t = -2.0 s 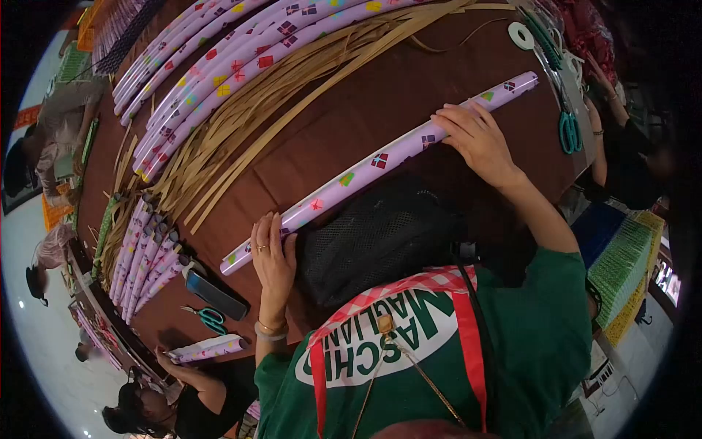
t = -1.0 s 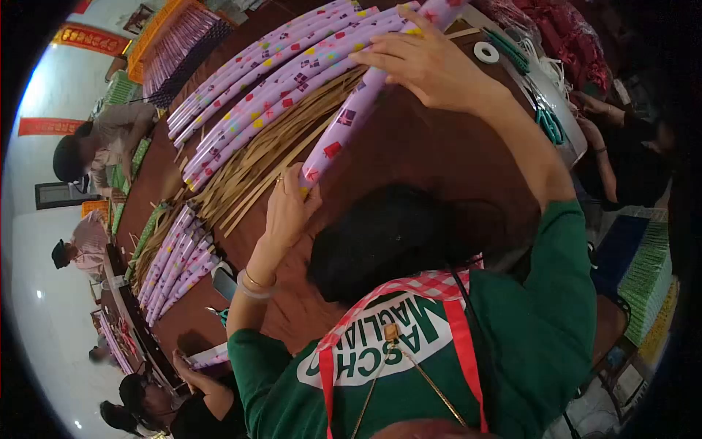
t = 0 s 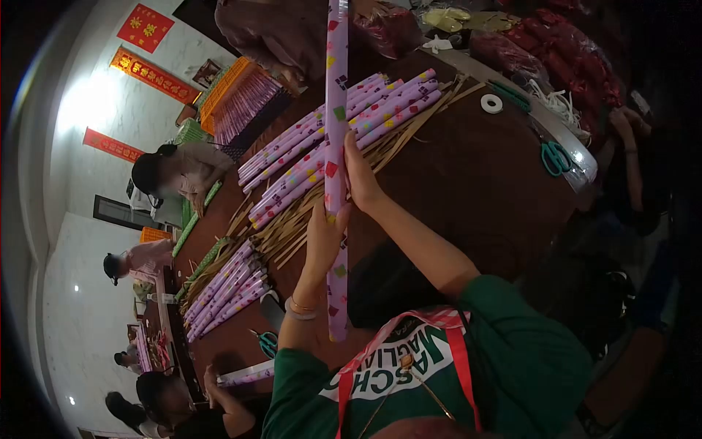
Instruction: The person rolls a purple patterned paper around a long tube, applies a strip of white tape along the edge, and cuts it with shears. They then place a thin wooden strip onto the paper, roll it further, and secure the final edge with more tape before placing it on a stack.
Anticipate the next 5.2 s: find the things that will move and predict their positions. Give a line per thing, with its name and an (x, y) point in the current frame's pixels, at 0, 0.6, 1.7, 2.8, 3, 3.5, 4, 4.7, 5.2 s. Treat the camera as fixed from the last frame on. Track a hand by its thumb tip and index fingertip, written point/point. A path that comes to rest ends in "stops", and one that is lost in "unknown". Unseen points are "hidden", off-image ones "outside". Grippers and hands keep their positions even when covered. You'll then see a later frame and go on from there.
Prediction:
purple patterned paper-wrapped tube: (336, 165) (336, 177) (350, 180) (314, 240) (310, 245) (300, 237) (290, 259) (281, 269) (275, 278)
left hand: (347, 205)/(334, 202) (347, 228)/(334, 223) (353, 283)/(355, 272) (303, 286)/(314, 281) (289, 268)/(290, 253) (297, 241)/(293, 225) (311, 257)/(306, 244) (321, 263)/(319, 252) (320, 265)/(314, 252)
right hand: (353, 132)/(343, 125) (320, 116)/(343, 87) (384, 56)/(356, 66) (345, 181)/(309, 197) (363, 206)/(330, 208) (374, 229)/(350, 209) (355, 256)/(317, 259) (300, 276)/(259, 269) (265, 293)/(229, 278)

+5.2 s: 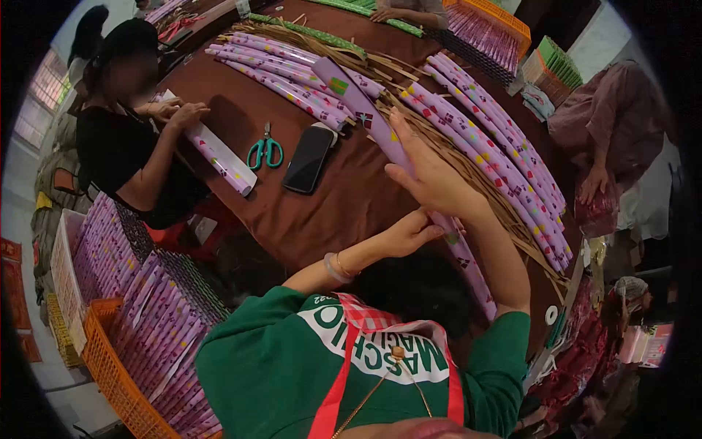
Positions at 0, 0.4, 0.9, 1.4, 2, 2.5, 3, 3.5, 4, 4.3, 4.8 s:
purple patterned paper-wrapped tube: (415, 181) (408, 175) (410, 183) (406, 178) (401, 173) (409, 186) (410, 188) (405, 188) (411, 191) (411, 190) (418, 175)
left hand: (443, 232)/(455, 221) (431, 230)/(446, 210) (436, 235)/(449, 223) (437, 237)/(446, 229) (430, 231)/(442, 217) (413, 193)/(421, 178) (409, 181)/(418, 169) (417, 189)/(425, 178) (418, 191)/(426, 178) (412, 182)/(422, 171) (426, 176)/(438, 158)
right hand: (392, 171)/(397, 114) (370, 170)/(381, 111) (356, 137)/(352, 95) (322, 116)/(333, 63) (292, 197)/(259, 184) (422, 234)/(449, 200) (507, 297)/(523, 289) (436, 223)/(445, 201) (426, 227)/(451, 196) (489, 287)/(508, 271) (493, 265)/(505, 249)

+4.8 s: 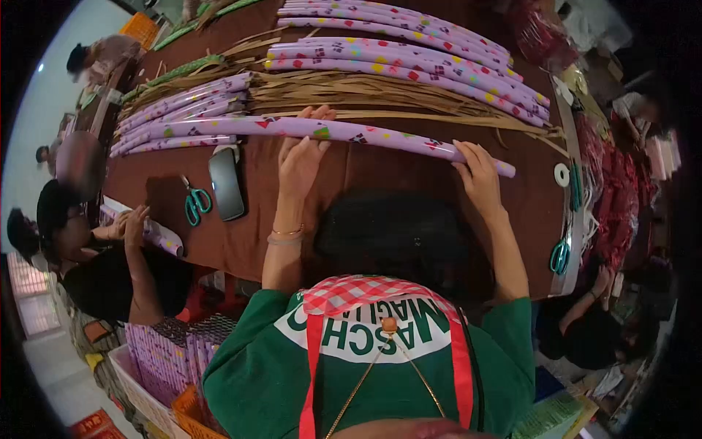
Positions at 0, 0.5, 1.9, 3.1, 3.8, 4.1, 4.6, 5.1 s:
purple patterned paper-wrapped tube: (318, 130) (349, 72) hidden hidden (415, 64) stops
purple patterned paper-wrapped tube: hidden hidden (252, 396) (151, 305) (399, 175) (397, 181) (406, 191) (409, 194)
left hand: (305, 135)/(309, 106) (336, 115)/(341, 109) (256, 368)/(251, 366) unknown
right hand: (455, 166)/(456, 141) (497, 111)/(492, 90) (495, 63)/(494, 51) (305, 212)/(272, 200) (466, 193)/(465, 178) (466, 197)/(467, 182) (471, 205)/(479, 188) (476, 207)/(482, 192)

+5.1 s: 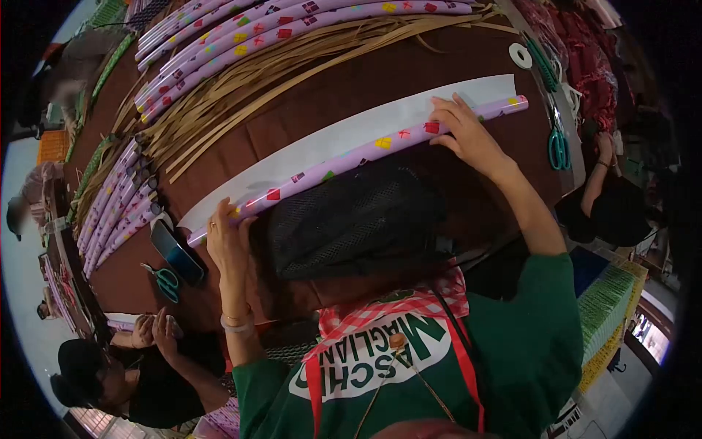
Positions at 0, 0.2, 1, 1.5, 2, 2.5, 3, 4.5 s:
purple patterned paper-wrapped tube: (353, 159) (353, 160) (346, 156) (359, 142) (332, 138) stops
white tape roll: (520, 56) (520, 56) (520, 56) (521, 56) (504, 48) (362, 275) (339, 253) (270, 225)
left hand: (247, 217)/(231, 199) (247, 218)/(235, 202) (250, 218)/(233, 198) (245, 217)/(232, 198) (269, 240)/(256, 225) (339, 279)/(349, 253) (299, 296)/(305, 268) (238, 264)/(237, 261)
right hand: (434, 141)/(432, 120) (434, 137)/(433, 117) (437, 137)/(434, 115) (529, 69)/(527, 55) (534, 55)/(516, 52) (369, 312)/(361, 266) (346, 306)/(338, 266) (265, 258)/(260, 233)

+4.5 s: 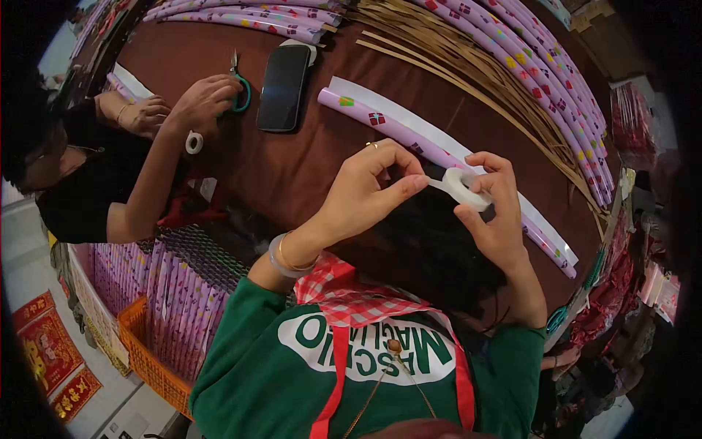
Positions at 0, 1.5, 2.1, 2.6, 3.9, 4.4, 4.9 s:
white tape roll: (466, 190) (435, 103) (437, 104) (472, 119) (517, 178) (514, 178) (510, 178)
left hand: (418, 182)/(412, 177) (333, 80)/(326, 82) stops
right hand: (454, 207)/(475, 191) (422, 117)/(421, 126) (423, 118)/(426, 129) (468, 133)/(469, 147) (507, 186)/(518, 193) stops

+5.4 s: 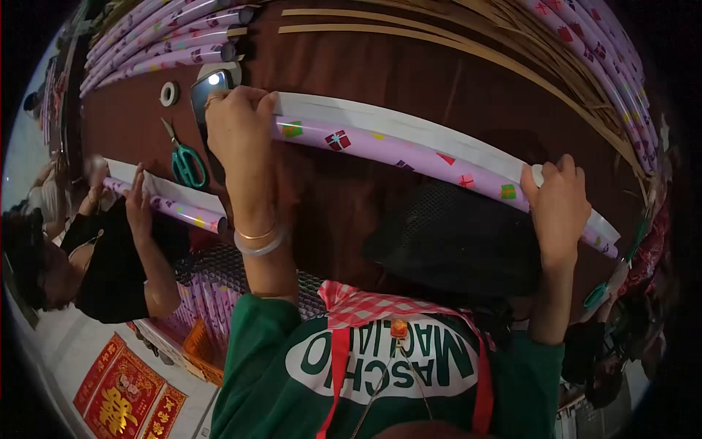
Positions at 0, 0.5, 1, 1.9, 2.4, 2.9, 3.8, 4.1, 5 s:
left hand: (270, 99)/(255, 97) (281, 83)/(273, 70) (471, 135)/(469, 120) (403, 111)/(389, 97) (335, 105)/(318, 95) (276, 103)/(263, 93) (501, 146)/(495, 130) (495, 147)/(494, 131) (488, 157)/(496, 153)
right hand: (532, 168)/(547, 177) (530, 167)/(544, 179) (528, 168)/(541, 179) (530, 167)/(544, 177) (531, 166)/(545, 175) (531, 166)/(544, 176) (528, 170)/(538, 178) (528, 169)/(539, 178) (524, 182)/(548, 183)

